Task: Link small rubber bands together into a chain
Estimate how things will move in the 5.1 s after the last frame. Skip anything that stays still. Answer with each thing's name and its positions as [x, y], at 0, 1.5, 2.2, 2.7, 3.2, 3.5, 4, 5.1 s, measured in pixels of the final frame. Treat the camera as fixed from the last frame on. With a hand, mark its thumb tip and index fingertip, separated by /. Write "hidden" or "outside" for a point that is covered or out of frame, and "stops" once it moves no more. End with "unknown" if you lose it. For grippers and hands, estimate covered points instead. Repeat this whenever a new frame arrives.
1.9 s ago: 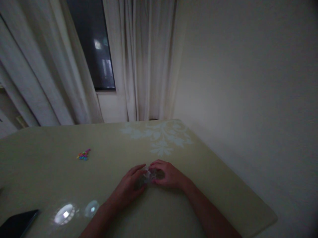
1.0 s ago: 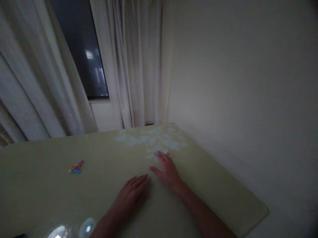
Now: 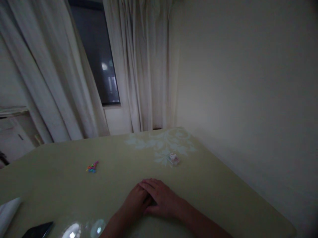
clear plastic box: [173, 161] [171, 161] [162, 167] [150, 190] [149, 198] [147, 197] [145, 185] hidden
clear lid with white label: [173, 157] [172, 157] [162, 163] [150, 184] [149, 191] [149, 189] [175, 163] [174, 163]
left hand: [152, 197]/[158, 191] [153, 196]/[158, 183] [146, 188]/[146, 173] [147, 197]/[147, 179] [142, 209]/[146, 188] [142, 207]/[146, 184] [141, 192]/[142, 175] [131, 182]/[139, 169]
right hand: [143, 218]/[139, 184] [169, 164]/[170, 154] [166, 174]/[161, 168] [152, 205]/[150, 178] [153, 212]/[149, 186] [152, 211]/[148, 183] [172, 173]/[173, 159] [147, 196]/[148, 178]

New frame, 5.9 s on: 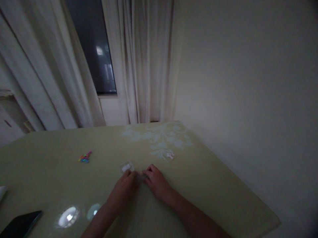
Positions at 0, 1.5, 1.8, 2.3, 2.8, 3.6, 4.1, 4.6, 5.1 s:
bunch of small colored rubber bands: [141, 177] [146, 173] [145, 177] [146, 174] stops
left hand: [136, 182]/[140, 177] [142, 173]/[146, 172] [139, 177]/[141, 169] [144, 174]/[148, 173] [138, 176]/[143, 169] [138, 173]/[144, 171] [143, 176]/[148, 175] [138, 173]/[141, 173] [138, 174]/[142, 172]
right hand: [144, 179]/[141, 177] [147, 171]/[143, 170] [148, 173]/[145, 167] [149, 173]/[145, 173] [149, 177]/[147, 167] [150, 169]/[146, 167] [147, 176]/[143, 174] [151, 166]/[148, 169] [152, 167]/[150, 169]

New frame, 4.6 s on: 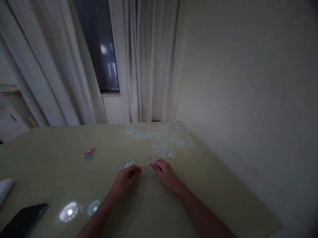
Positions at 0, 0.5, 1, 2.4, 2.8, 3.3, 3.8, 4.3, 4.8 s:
left hand: [139, 172]/[142, 172] [139, 172]/[143, 171] [138, 177]/[143, 179] [141, 173]/[142, 175] [143, 174]/[146, 173] [144, 173]/[145, 172] [144, 174]/[145, 174] [146, 174]/[149, 171] [144, 174]/[147, 172]
right hand: [152, 165]/[149, 167] [153, 166]/[151, 168] [156, 183]/[153, 182] [153, 181]/[152, 181] [149, 174]/[150, 177] [147, 172]/[146, 173] [146, 172]/[147, 170] [147, 173]/[148, 172] [147, 174]/[145, 173]

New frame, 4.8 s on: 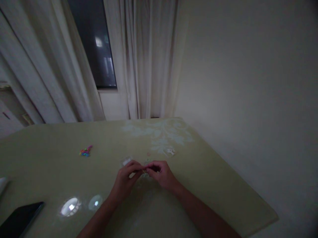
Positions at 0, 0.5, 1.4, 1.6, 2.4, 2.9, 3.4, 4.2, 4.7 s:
yellow rubber band chain: [144, 171] [141, 166] [143, 168] [139, 163] [142, 168] [143, 169] [142, 169] [134, 161] [144, 168]
left hand: [143, 170]/[146, 169] [139, 166]/[141, 166] [142, 168]/[145, 167] [138, 165]/[140, 163] [142, 168]/[141, 169] [141, 170]/[143, 167] [141, 168]/[144, 165] [134, 162]/[133, 162] [145, 169]/[145, 167]

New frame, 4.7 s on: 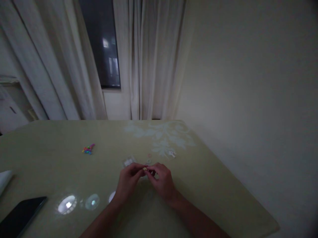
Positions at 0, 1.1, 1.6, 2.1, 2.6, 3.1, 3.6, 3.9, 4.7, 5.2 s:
left hand: [146, 170]/[147, 168] [151, 169]/[153, 167] [148, 169]/[150, 166] [143, 168]/[139, 168] [143, 168]/[140, 168] [143, 170]/[142, 169] [142, 170]/[144, 165] [143, 171]/[147, 166] [144, 172]/[147, 172] [139, 168]/[142, 165]
right hand: [146, 170]/[145, 170] [152, 171]/[150, 172] [150, 168]/[149, 170] [147, 168]/[147, 171] [148, 167]/[148, 170] [147, 168]/[147, 170] [145, 170]/[146, 172] [145, 171]/[145, 173] [144, 172]/[146, 173] [154, 160]/[153, 164]

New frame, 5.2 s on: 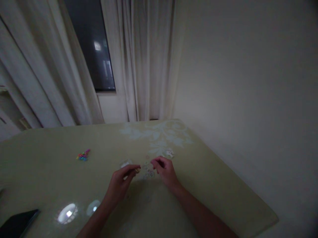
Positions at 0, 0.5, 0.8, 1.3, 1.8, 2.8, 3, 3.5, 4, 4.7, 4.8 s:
yellow rubber band chain: [138, 171] hidden hidden hidden hidden [122, 164] stops
left hand: [137, 170]/[140, 168] [121, 161]/[123, 164] [119, 158]/[121, 162] [120, 160]/[123, 164] [124, 159]/[129, 160] [142, 170]/[144, 174] [139, 172]/[143, 175] [141, 173]/[144, 172] [137, 173]/[140, 171] [135, 171]/[131, 175] [136, 171]/[131, 175]
right hand: [151, 161]/[151, 166] [152, 161]/[152, 166] [152, 162]/[152, 167] [153, 162]/[153, 167] [153, 167]/[146, 164] [155, 169]/[153, 168] [150, 175]/[148, 173] [153, 177]/[152, 178] [149, 172]/[147, 171] [148, 171]/[144, 172] [147, 173]/[144, 174]

